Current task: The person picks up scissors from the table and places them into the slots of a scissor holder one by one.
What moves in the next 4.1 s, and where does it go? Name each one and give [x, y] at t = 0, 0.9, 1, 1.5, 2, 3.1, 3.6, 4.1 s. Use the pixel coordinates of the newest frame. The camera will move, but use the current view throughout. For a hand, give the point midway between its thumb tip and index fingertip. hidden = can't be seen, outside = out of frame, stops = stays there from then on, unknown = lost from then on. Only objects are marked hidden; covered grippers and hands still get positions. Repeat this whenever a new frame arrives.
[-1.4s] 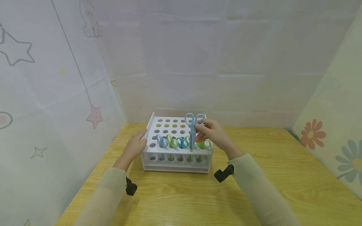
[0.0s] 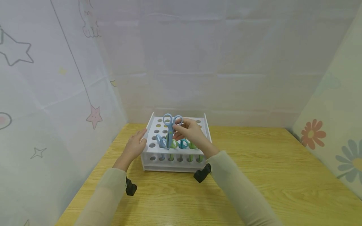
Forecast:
light blue scissors: [171, 129] [162, 131] [161, 131] [156, 133] [155, 134] [152, 142] stops
right hand: [177, 128] [168, 130] [167, 130] [162, 132] [160, 133] [157, 136] [157, 137] [157, 140]

